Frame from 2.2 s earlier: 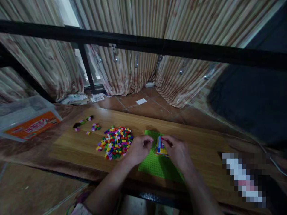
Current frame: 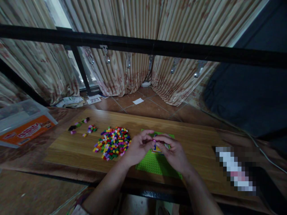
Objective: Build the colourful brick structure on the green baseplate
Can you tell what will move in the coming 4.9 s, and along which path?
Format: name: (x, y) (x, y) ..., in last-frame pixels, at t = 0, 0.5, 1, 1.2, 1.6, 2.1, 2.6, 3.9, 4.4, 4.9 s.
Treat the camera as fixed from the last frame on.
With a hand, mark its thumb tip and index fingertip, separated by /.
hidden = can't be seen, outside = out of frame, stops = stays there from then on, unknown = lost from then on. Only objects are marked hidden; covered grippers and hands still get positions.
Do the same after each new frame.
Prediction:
small purple-pink brick: (154, 142) (155, 141) (155, 144) (157, 145) (162, 139) (159, 139) (158, 140) hidden hidden hidden
left hand: (157, 143)/(156, 134) (158, 141)/(157, 134) (158, 142)/(157, 137) (159, 143)/(158, 138) (151, 143)/(154, 137) (153, 145)/(157, 140) (153, 146)/(157, 142) (145, 138)/(148, 136) (118, 122)/(117, 120) (123, 125)/(123, 123)
right hand: (157, 143)/(152, 140) (156, 144)/(154, 141) (156, 146)/(153, 143) (158, 146)/(156, 146) (161, 138)/(162, 137) (158, 137)/(159, 136) (158, 138)/(159, 135) (168, 130)/(168, 130) (134, 155)/(131, 153) (132, 153)/(129, 153)

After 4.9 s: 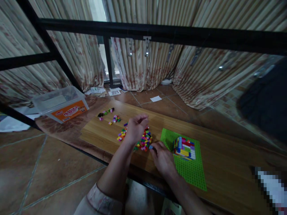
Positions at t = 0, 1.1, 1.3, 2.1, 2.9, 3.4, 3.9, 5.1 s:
light blue brick: (151, 147) hidden hidden (190, 142) stops
left hand: (150, 120)/(150, 118) (177, 143)/(180, 140) (178, 144)/(180, 141) (178, 144)/(180, 142) (178, 144)/(181, 140) (177, 143)/(179, 139) (176, 142)/(178, 139) (143, 115)/(141, 112)
right hand: (152, 149)/(149, 148) (188, 145)/(184, 140) (186, 145)/(184, 141) (192, 145)/(190, 144) (190, 143)/(187, 142) (189, 137)/(184, 135) (186, 136)/(181, 138) (150, 151)/(148, 150)

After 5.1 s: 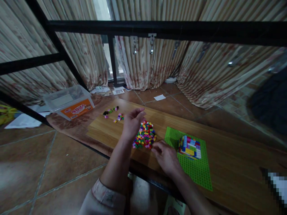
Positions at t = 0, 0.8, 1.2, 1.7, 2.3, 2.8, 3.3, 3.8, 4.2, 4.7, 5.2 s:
small yellow brick: hidden hidden hidden (164, 135) (201, 134) (197, 138) (197, 139) (188, 140) hidden hidden hidden
small yellow brick: hidden hidden hidden hidden (175, 135) (175, 136) (179, 142) stops
left hand: (147, 113)/(146, 110) (141, 131)/(147, 130) (142, 133)/(146, 134) (165, 137)/(164, 138) (179, 139)/(176, 139) (178, 140)/(179, 140) (182, 145)/(184, 145) (181, 144)/(185, 144) (180, 144)/(185, 144) stops
right hand: (154, 149)/(152, 148) (153, 146)/(151, 148) (157, 147)/(155, 149) (167, 137)/(165, 134) (205, 134)/(201, 135) (198, 140)/(196, 136) (197, 141)/(195, 138) (190, 141)/(186, 139) (190, 143)/(185, 139) (192, 144)/(191, 138) (189, 138)/(189, 134)

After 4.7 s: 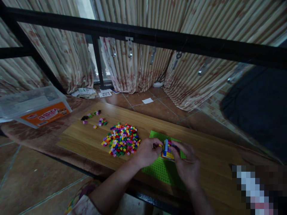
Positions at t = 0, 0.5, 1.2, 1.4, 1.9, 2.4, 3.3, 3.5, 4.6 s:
left hand: (160, 148)/(165, 148) (161, 148)/(165, 147) (162, 149)/(167, 149) (162, 150)/(167, 149) (165, 146)/(167, 146) (167, 147)/(171, 146) (165, 145)/(169, 142) (161, 145)/(165, 141) (163, 149)/(170, 146)
right hand: (172, 148)/(172, 142) (170, 142)/(171, 138) (169, 142)/(169, 139) (168, 142)/(169, 139) (184, 140)/(181, 138) (170, 146)/(170, 147) (181, 145)/(177, 145) (178, 145)/(175, 146) (173, 144)/(170, 147)

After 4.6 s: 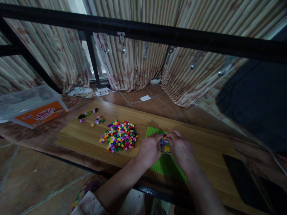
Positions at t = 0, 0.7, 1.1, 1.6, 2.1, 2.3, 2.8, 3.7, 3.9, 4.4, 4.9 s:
left hand: (159, 142)/(166, 139) (158, 146)/(167, 142) (157, 144)/(166, 141) (156, 142)/(163, 138) (156, 141)/(162, 138) (154, 140)/(161, 137) (151, 138)/(158, 135) (124, 120)/(129, 115) (125, 120)/(130, 117) (130, 122)/(134, 120) (151, 130)/(151, 130)
right hand: (168, 137)/(166, 140) (168, 138)/(165, 140) (167, 138)/(164, 140) (172, 134)/(169, 133) (166, 136)/(164, 135) (166, 137)/(163, 135) (168, 134)/(165, 135) (134, 151)/(130, 151) (131, 150)/(129, 149) (130, 147)/(128, 148) (156, 133)/(153, 128)

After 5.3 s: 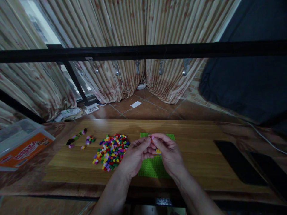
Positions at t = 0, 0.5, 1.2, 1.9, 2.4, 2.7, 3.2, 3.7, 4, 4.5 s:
small pink brick: (152, 138) (165, 138) (161, 138) (162, 138) (162, 138) hidden hidden hidden hidden hidden
small red-orange brick: hidden (161, 145) (147, 139) (147, 141) (152, 143) (155, 143) (160, 143) (166, 137) (165, 138) (164, 139)
left hand: (152, 139)/(155, 144) (162, 143)/(160, 147) (149, 134)/(148, 136) (149, 135)/(148, 137) (155, 139)/(154, 141) (157, 140)/(158, 142) (163, 144)/(163, 147) (153, 142)/(152, 138) (159, 145)/(161, 142) (158, 146)/(161, 142)
right hand: (153, 139)/(151, 137) (168, 135)/(166, 135) (163, 138)/(160, 138) (163, 137)/(160, 139) (165, 137)/(160, 137) (170, 133)/(166, 132) (162, 143)/(158, 142) (166, 138)/(164, 137) (165, 138)/(163, 138) (165, 138)/(162, 140)

